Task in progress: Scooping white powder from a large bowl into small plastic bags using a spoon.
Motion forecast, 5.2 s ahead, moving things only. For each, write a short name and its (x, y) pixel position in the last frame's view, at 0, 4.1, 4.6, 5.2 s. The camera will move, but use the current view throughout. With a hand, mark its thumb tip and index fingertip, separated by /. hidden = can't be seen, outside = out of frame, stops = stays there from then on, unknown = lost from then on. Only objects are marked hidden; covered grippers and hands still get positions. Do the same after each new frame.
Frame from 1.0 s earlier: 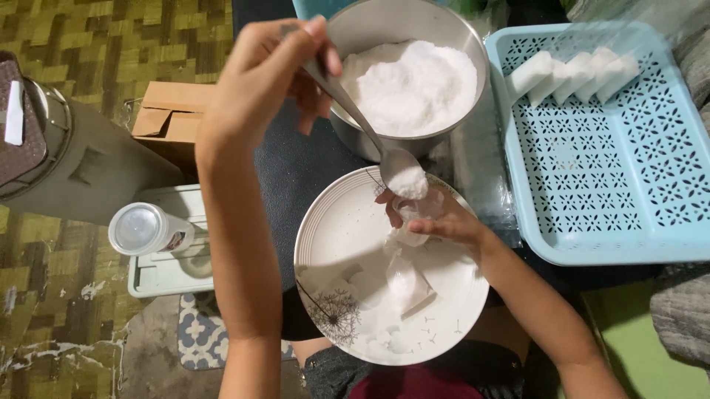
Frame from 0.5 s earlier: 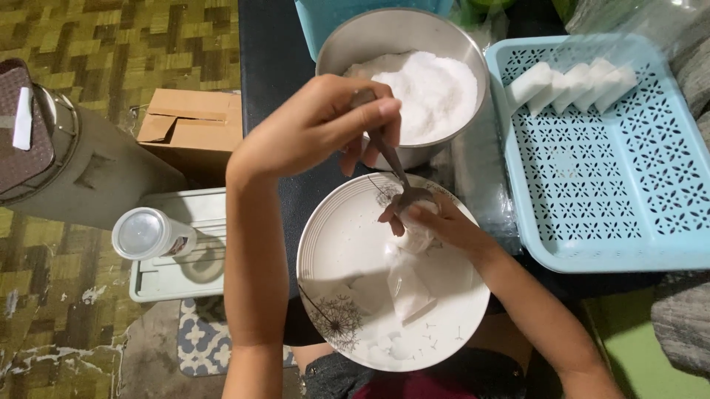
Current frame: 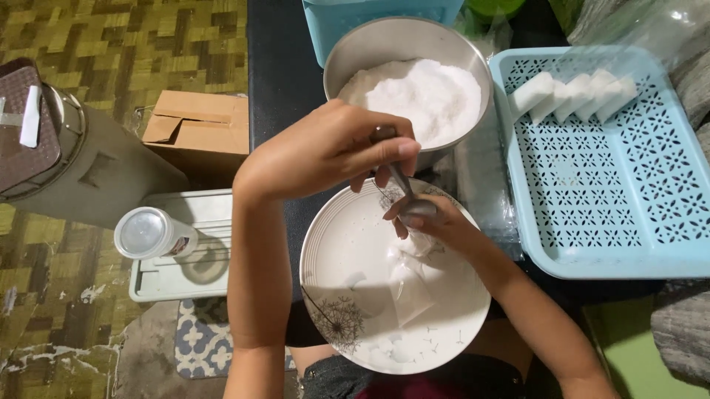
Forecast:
metal spoon: (401, 177) (348, 136) (354, 135) (356, 141)
small plastic bag of white powder: (410, 279) (541, 104) (538, 100) (533, 94)
left hand: (416, 151)/(404, 177) (325, 47)/(312, 98) (330, 48)/(313, 100) (335, 59)/(319, 106)
right hand: (409, 218)/(388, 220) (705, 113)/(691, 114) unknown

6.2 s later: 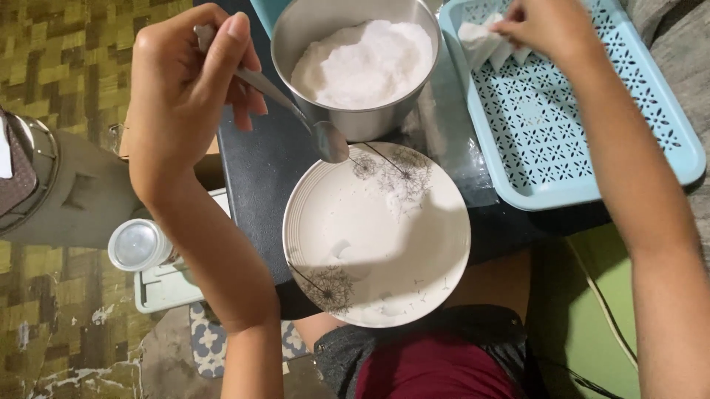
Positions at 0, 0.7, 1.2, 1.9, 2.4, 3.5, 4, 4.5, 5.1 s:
metal spoon: (286, 102) (291, 110) (275, 108) (238, 103) (196, 65) (304, 84) (314, 106) (320, 98) (331, 114)
small clear plastic bag: hidden hidden (450, 146) (418, 197) (389, 181) (409, 187) (406, 181) (399, 184) (395, 185)
left hand: (245, 20)/(246, 75) (260, 28)/(262, 79) (230, 26)/(240, 57) (75, 55)/(137, 101) outside/(122, 40) (238, 10)/(261, 52) (285, 38)/(291, 72) (295, 43)/(298, 72) (320, 53)/(317, 89)
right hand: (496, 35)/(503, 37) (436, 149)/(414, 142) (442, 141)/(442, 133) (392, 121)/(378, 136) (386, 119)/(367, 125) (387, 119)/(381, 114) (389, 119)/(386, 111) (387, 132)/(362, 108) (393, 120)/(374, 89)

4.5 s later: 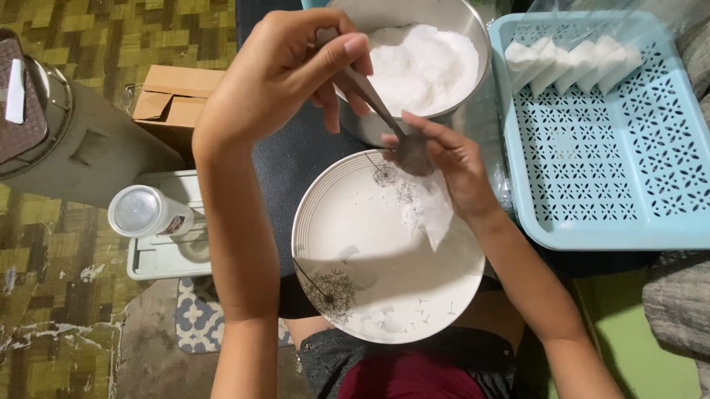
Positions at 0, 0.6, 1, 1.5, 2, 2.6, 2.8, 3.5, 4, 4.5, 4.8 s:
metal spoon: (377, 105) (384, 123) (385, 137) (364, 119) (309, 139) (333, 138) (357, 133) (387, 122) (333, 31) (348, 29) (354, 45)
small clear plastic bag: (432, 203) (424, 202) (422, 196) (404, 196) (400, 247) (411, 240) (416, 234) (428, 232) (430, 222) stops
left hand: (366, 43)/(359, 74) (387, 58)/(374, 94) (392, 113)/(380, 130) (361, 61)/(355, 99) (264, 16)/(293, 89) (316, 14)/(324, 82) (357, 27)/(352, 89) (378, 4)/(399, 57) outside outside/(346, 8) outside/(334, 7)
right hand: (431, 148)/(405, 118) (437, 135)/(420, 99) (430, 146)/(418, 112) (375, 205)/(399, 151) (381, 195)/(351, 184) (380, 209)/(354, 192) (384, 204)/(364, 188) (385, 216)/(370, 176) (393, 211)/(371, 176) (411, 197)/(377, 156) (411, 196)/(379, 157)

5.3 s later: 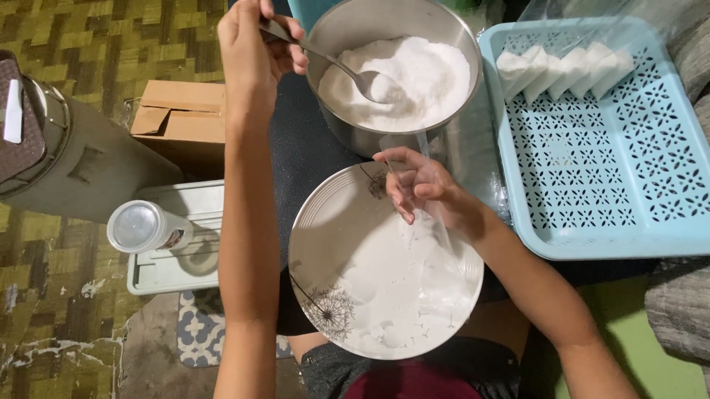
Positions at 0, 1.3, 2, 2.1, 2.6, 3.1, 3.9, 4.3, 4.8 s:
metal spoon: (331, 60) (370, 98) (346, 40) (364, 44) (370, 73) (359, 57) (370, 94) (358, 76) (321, 20)
left hand: (255, 2)/(270, 18) outside/(333, 37) outside/(289, 5) outside/(318, 12) outside/(330, 32) outside/(295, 18) outside/(333, 31) outside/(308, 14) outside/(311, 0)

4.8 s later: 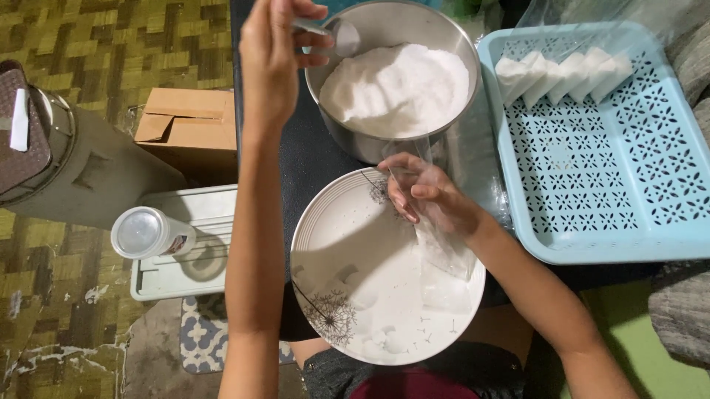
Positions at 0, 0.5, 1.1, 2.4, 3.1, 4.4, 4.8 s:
metal spoon: (319, 31) (336, 63) (359, 97) (332, 76) (376, 113) (314, 30) (343, 61)
left hand: (280, 1)/(310, 12) (337, 25)/(346, 46) (347, 21)/(371, 45) outside/(265, 33) (329, 15)/(357, 40) (258, 3)/(280, 7) (291, 11)/(321, 26)
right hand: (411, 192)/(382, 169) (409, 193)/(380, 167) (409, 193)/(378, 169) (412, 194)/(383, 173) (410, 169)/(391, 184) (417, 189)/(386, 184) (418, 190)/(387, 183)

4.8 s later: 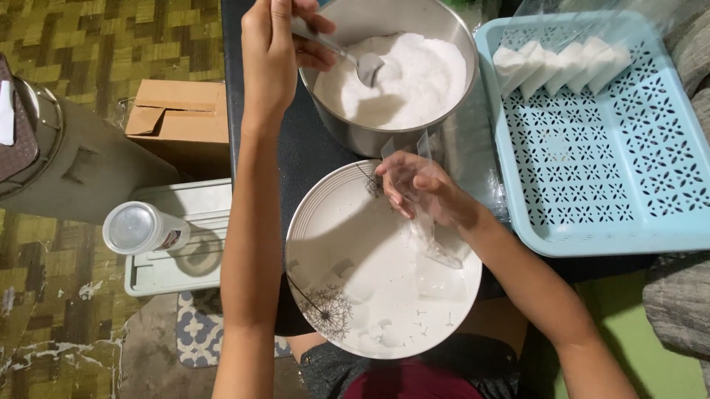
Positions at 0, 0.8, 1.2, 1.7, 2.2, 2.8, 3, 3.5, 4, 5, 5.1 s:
metal spoon: (336, 48) (331, 58) (337, 79) (366, 106) (362, 113) (367, 117) (364, 104) (328, 9) (353, 39) (363, 41) (369, 48)
left hand: outside/(313, 11) outside/(267, 11) outside/(281, 30) outside/(341, 32) (300, 4)/(350, 35) (321, 5)/(358, 29) outside/(335, 24) outside (344, 33)/(336, 56) (303, 4)/(332, 21) (313, 3)/(339, 26)
right hand: (414, 182)/(382, 175) (440, 146)/(380, 174) (438, 145)/(380, 167) (434, 147)/(376, 172) (434, 148)/(380, 178) (427, 146)/(382, 186) (433, 147)/(379, 179) (427, 150)/(379, 183) stops

